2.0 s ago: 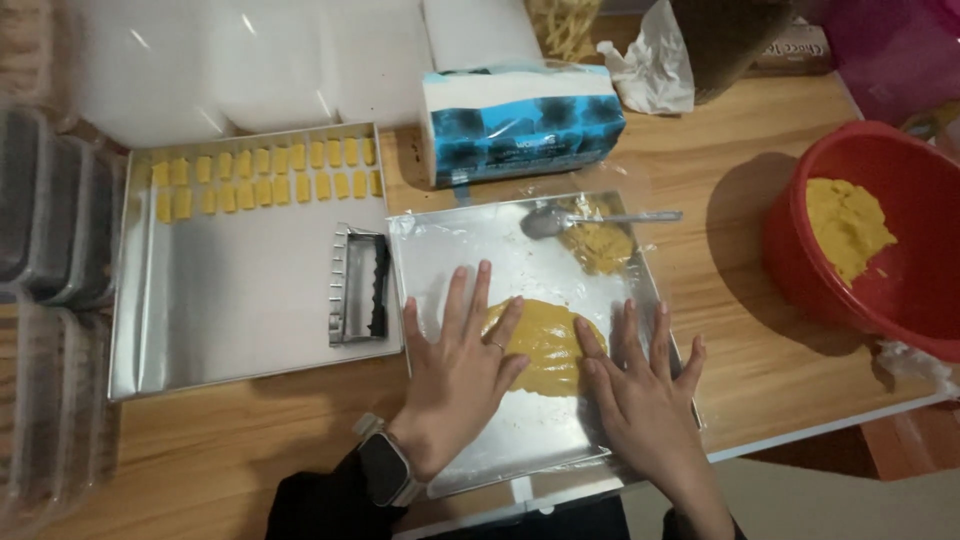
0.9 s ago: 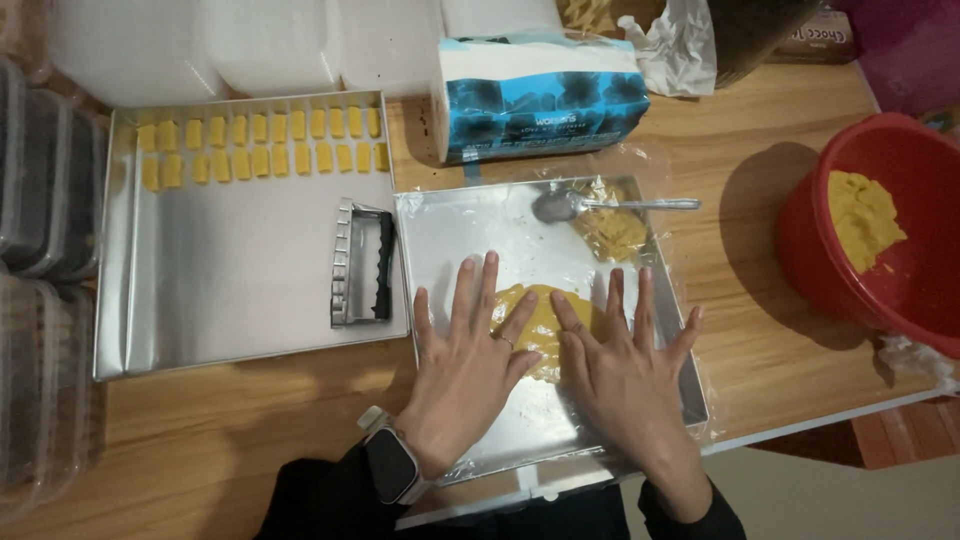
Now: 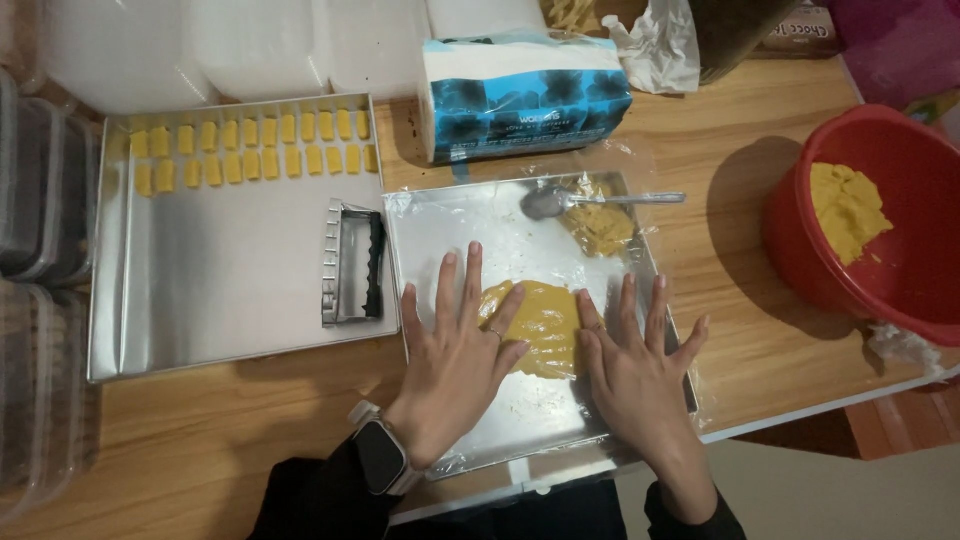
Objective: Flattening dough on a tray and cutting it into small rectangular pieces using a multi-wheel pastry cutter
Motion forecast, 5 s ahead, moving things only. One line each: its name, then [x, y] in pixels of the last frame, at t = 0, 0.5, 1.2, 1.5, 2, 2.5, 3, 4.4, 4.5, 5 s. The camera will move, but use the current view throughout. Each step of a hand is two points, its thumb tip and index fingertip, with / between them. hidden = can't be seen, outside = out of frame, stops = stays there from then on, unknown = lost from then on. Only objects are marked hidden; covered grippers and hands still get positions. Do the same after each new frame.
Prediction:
left hand: [526, 347]/[527, 282] [566, 354]/[555, 281] [559, 347]/[566, 295] [553, 334]/[557, 284] [538, 327]/[536, 276] [560, 360]/[541, 299] [540, 359]/[545, 315] [511, 338]/[500, 286] [509, 339]/[499, 285] [499, 353]/[472, 292]

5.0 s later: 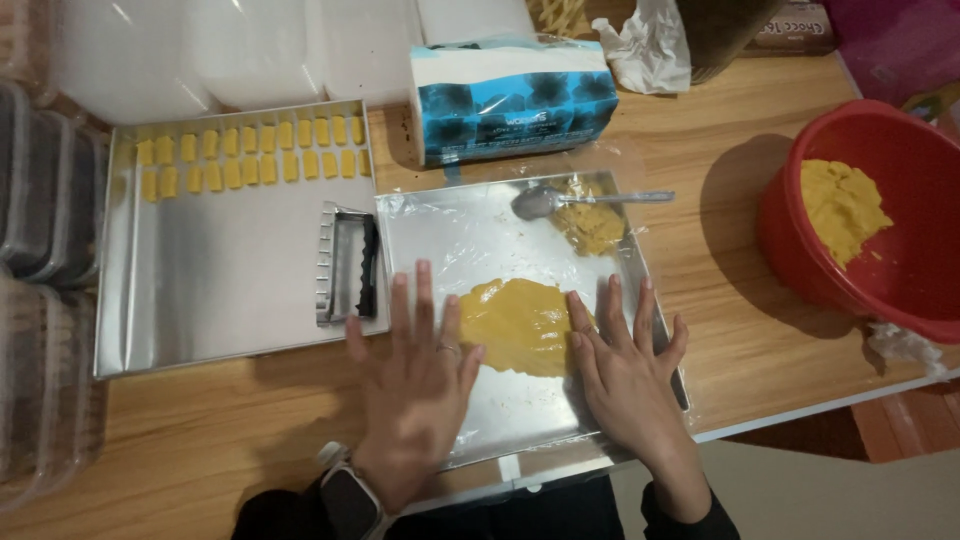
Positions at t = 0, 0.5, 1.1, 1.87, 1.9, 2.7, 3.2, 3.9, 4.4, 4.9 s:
left hand: [485, 349]/[459, 289] [539, 377]/[533, 321] [505, 370]/[499, 317] [513, 340]/[495, 275] [512, 339]/[495, 274] [509, 339]/[490, 274] [508, 338]/[489, 274] [524, 347]/[514, 277] [570, 367]/[570, 302] [532, 337]/[542, 290]
right hand: [579, 340]/[571, 291] [580, 340]/[571, 289] [579, 339]/[571, 290] [585, 344]/[582, 282] [573, 347]/[571, 283] [526, 315]/[520, 271] [556, 325]/[553, 274] [580, 333]/[581, 285] stops

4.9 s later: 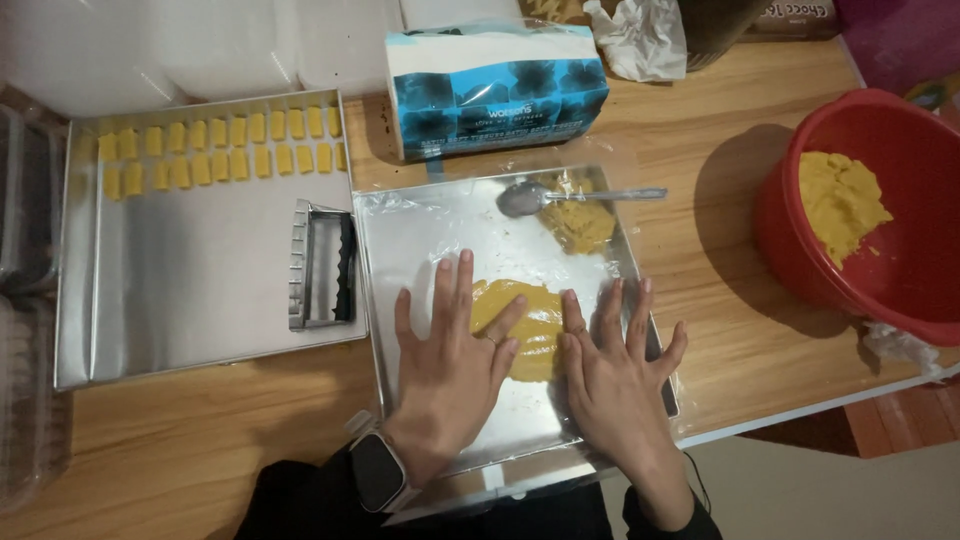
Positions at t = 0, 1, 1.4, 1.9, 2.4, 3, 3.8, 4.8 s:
left hand: [515, 343]/[526, 295] [482, 341]/[464, 283] [474, 344]/[457, 279] [472, 348]/[458, 283] [466, 345]/[454, 282] [476, 369]/[490, 295] [485, 381]/[496, 316] [496, 380]/[498, 316]
right hand: [567, 340]/[565, 287] [570, 339]/[567, 289] [548, 359]/[517, 293] [506, 329]/[495, 277] [551, 332]/[543, 279] [509, 384]/[499, 321] [565, 390]/[561, 329] [526, 318]/[528, 271]

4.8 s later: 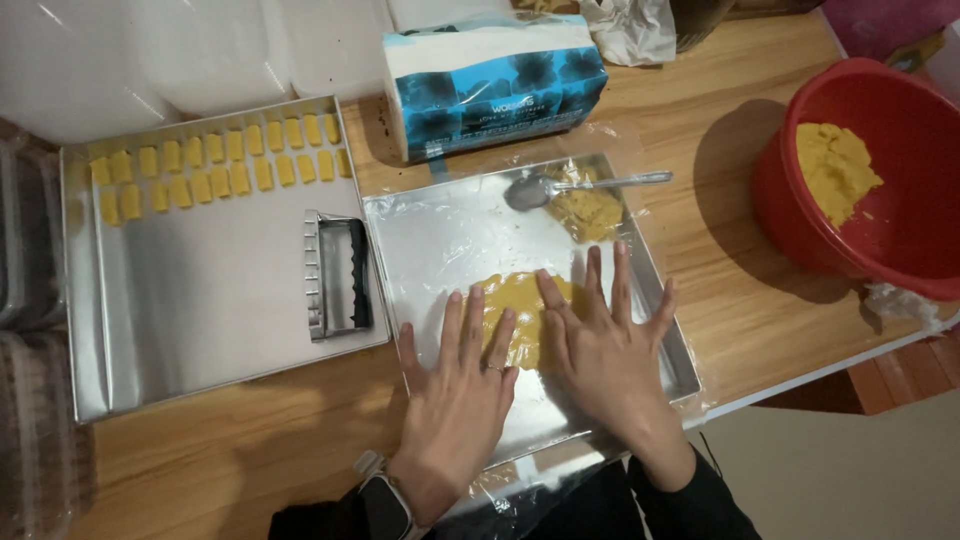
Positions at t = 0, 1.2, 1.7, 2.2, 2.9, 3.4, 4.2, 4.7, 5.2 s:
left hand: [519, 373]/[516, 310] [509, 323]/[480, 270] [503, 333]/[497, 271] [503, 334]/[486, 274] [507, 337]/[492, 269] [506, 326]/[488, 273] [547, 353]/[521, 289] [534, 359]/[494, 296] [534, 367]/[514, 308]
right hand: [544, 309]/[541, 263] [591, 331]/[590, 279] [588, 327]/[579, 274] [532, 289]/[498, 263] [535, 317]/[493, 275] [533, 358]/[518, 283] [538, 377]/[535, 292] [535, 374]/[556, 284] [523, 384]/[519, 295]

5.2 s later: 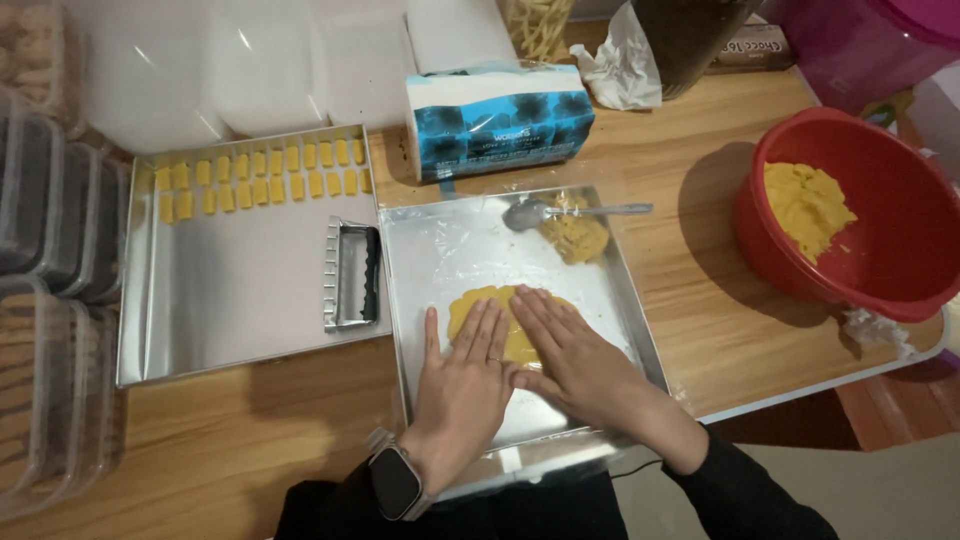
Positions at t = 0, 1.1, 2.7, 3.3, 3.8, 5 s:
clear plastic sheet: [526, 324] [517, 329] [956, 86] [802, 174] [812, 185] [812, 185]
metal pastry cutter with black handle: [353, 274] [353, 274] [353, 274] [353, 274] [356, 267] [521, 303]
left hand: [519, 365]/[504, 311] [412, 467]/[430, 449] [423, 297]/[409, 251] [342, 276]/[334, 273] [384, 296]/[351, 308] [498, 334]/[493, 329]
right hand: [508, 377]/[509, 300] [599, 420]/[579, 398] [959, 182]/[957, 167] [840, 223]/[841, 202] [789, 238]/[796, 213] [581, 394]/[571, 368]

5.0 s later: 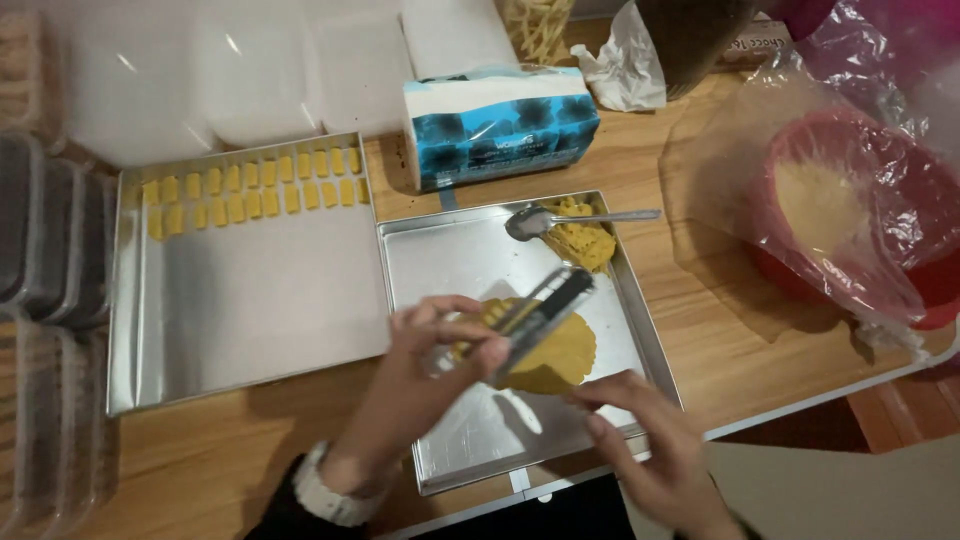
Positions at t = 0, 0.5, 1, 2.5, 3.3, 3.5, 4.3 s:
metal pastry cutter with black handle: [528, 322] [626, 372] [680, 335] [649, 334] [654, 327] [649, 325] [612, 287]
square metal tray: [525, 334] [525, 334] [530, 325] [570, 307] stops
left hand: [505, 356]/[499, 348] [620, 448]/[603, 408] [455, 400]/[418, 338] [615, 297]/[636, 285] [620, 293]/[642, 280] [614, 290]/[637, 275] [560, 305]/[569, 278]
right hand: [593, 417]/[582, 389] [640, 397]/[628, 388] [702, 352]/[680, 352] [631, 403]/[647, 370] [635, 393]/[655, 368] [634, 396]/[655, 369] [654, 299]/[646, 275]

